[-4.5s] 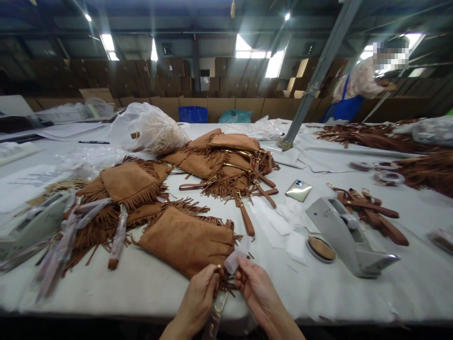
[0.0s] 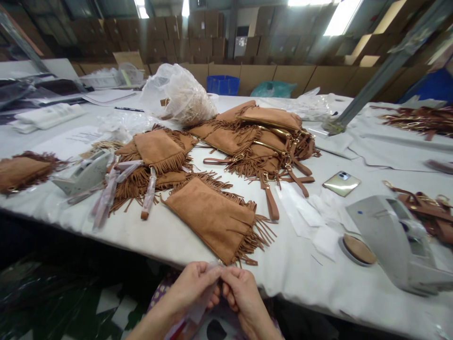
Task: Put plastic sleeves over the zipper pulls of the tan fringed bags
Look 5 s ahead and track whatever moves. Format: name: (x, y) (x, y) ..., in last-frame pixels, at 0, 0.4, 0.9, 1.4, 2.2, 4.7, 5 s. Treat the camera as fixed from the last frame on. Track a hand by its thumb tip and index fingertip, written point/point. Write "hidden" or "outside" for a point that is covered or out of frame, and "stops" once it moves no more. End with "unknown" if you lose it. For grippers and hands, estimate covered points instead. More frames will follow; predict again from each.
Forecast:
left hand: (221, 264)/(221, 282) (218, 262)/(215, 279) (215, 271)/(222, 267) (208, 282)/(220, 268) (219, 268)/(217, 284) (218, 274)/(218, 291) (217, 276)/(217, 291)
right hand: (219, 264)/(223, 285) (218, 263)/(222, 285) (218, 264)/(221, 282) (212, 261)/(216, 286) (215, 261)/(220, 284) outside unknown

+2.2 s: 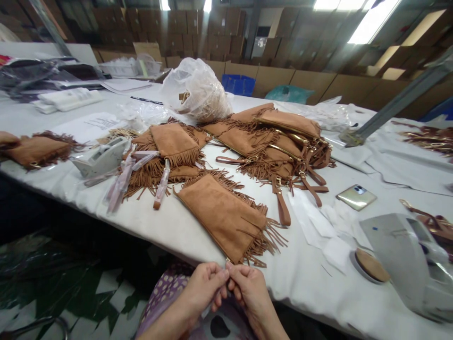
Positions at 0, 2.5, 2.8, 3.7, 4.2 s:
small clear plastic sleeve: (226, 271) (227, 271) (221, 277) (218, 279) (224, 273)
left hand: (232, 266)/(227, 282) (230, 272)/(227, 289) (228, 274)/(226, 289) (224, 275)/(227, 289) (226, 270)/(225, 278)
right hand: (227, 259)/(230, 283) outside unknown

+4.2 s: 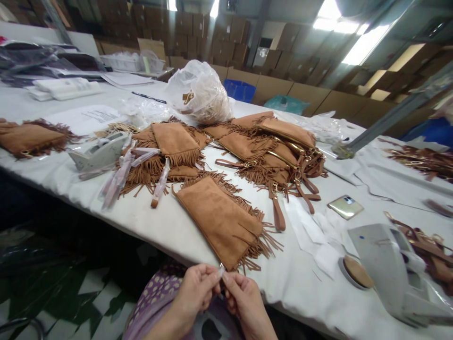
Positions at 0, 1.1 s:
left hand: (222, 271)/(221, 279) (223, 272)/(217, 268)
right hand: (223, 271)/(223, 287) (228, 279)/(236, 257)

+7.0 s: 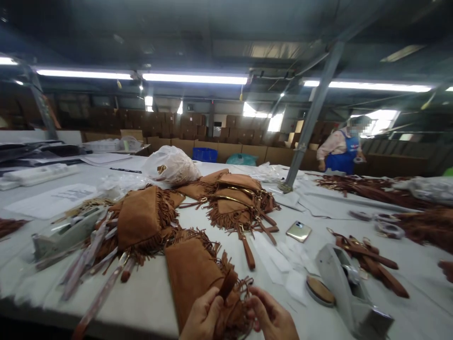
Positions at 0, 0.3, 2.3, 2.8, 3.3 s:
left hand: (223, 293)/(227, 305) (234, 308)/(237, 321) unknown
right hand: (250, 294)/(246, 283) (242, 289)/(238, 295) unknown

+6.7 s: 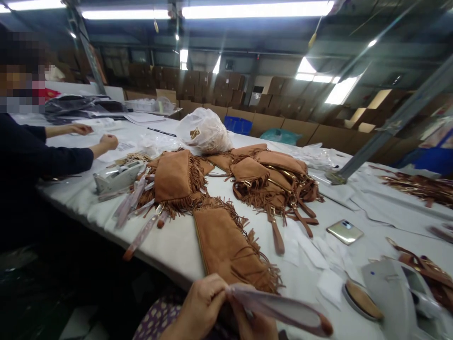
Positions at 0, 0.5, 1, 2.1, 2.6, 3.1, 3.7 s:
long clear plastic sleeve: (276, 308) (234, 312) (225, 310) (201, 311) (194, 336) (195, 330) (193, 331)
left hand: (229, 290)/(227, 308) (221, 297)/(225, 305) (225, 297)/(233, 298) (207, 312)/(201, 321) (202, 313)/(196, 329) (203, 316)/(198, 327) (206, 309)/(207, 327)
right hand: (231, 299)/(228, 292) (234, 302)/(225, 299) (229, 300)/(223, 295) (228, 290)/(220, 282) (208, 310)/(206, 329) (213, 294)/(213, 306) (205, 307)/(204, 322)

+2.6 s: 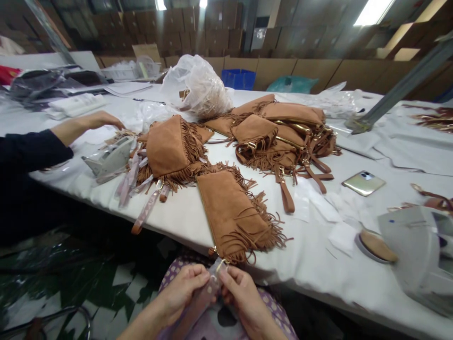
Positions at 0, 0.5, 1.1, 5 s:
long clear plastic sleeve: (207, 291) (209, 286) (207, 286) (224, 274)
left hand: (213, 273)/(209, 284) (215, 274)/(212, 282) (216, 269)/(221, 281) (224, 274)/(222, 288)
right hand: (219, 270)/(219, 284) (222, 256)/(224, 265) (215, 267)/(217, 278) (236, 286)/(236, 303)

